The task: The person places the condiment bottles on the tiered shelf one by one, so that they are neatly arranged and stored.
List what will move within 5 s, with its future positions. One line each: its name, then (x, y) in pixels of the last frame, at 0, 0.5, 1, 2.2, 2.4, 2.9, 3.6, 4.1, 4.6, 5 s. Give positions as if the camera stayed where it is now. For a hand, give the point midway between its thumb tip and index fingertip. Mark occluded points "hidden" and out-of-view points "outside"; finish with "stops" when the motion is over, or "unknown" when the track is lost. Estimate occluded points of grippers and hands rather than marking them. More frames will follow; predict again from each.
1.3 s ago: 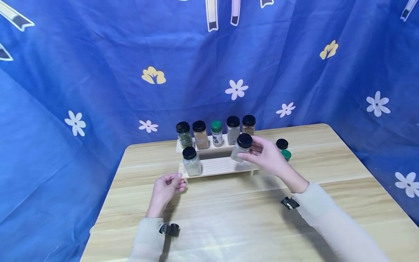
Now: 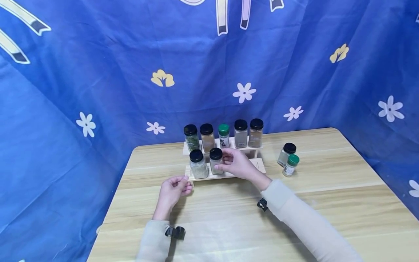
small green-capped spice bottle: (291, 165) (291, 165) (291, 165) (292, 165) (293, 165) (288, 158) (242, 153) (233, 158) stops
right hand: (204, 162) (216, 164) (247, 158) (280, 165) (280, 165) (274, 159) (228, 155) (220, 159) (222, 162) (228, 160)

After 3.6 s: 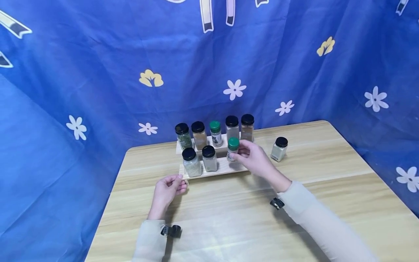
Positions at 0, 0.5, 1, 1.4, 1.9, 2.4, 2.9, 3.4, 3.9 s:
small green-capped spice bottle: (233, 149) (225, 155) stops
black-capped glass spice jar: (279, 149) (279, 149) (279, 149) (279, 149) (279, 149) (279, 149) (279, 149) (279, 150) (274, 142)
right hand: (220, 151) (213, 156) (215, 159) (221, 157) (246, 137) (272, 134) (269, 148) (269, 150) (264, 141)

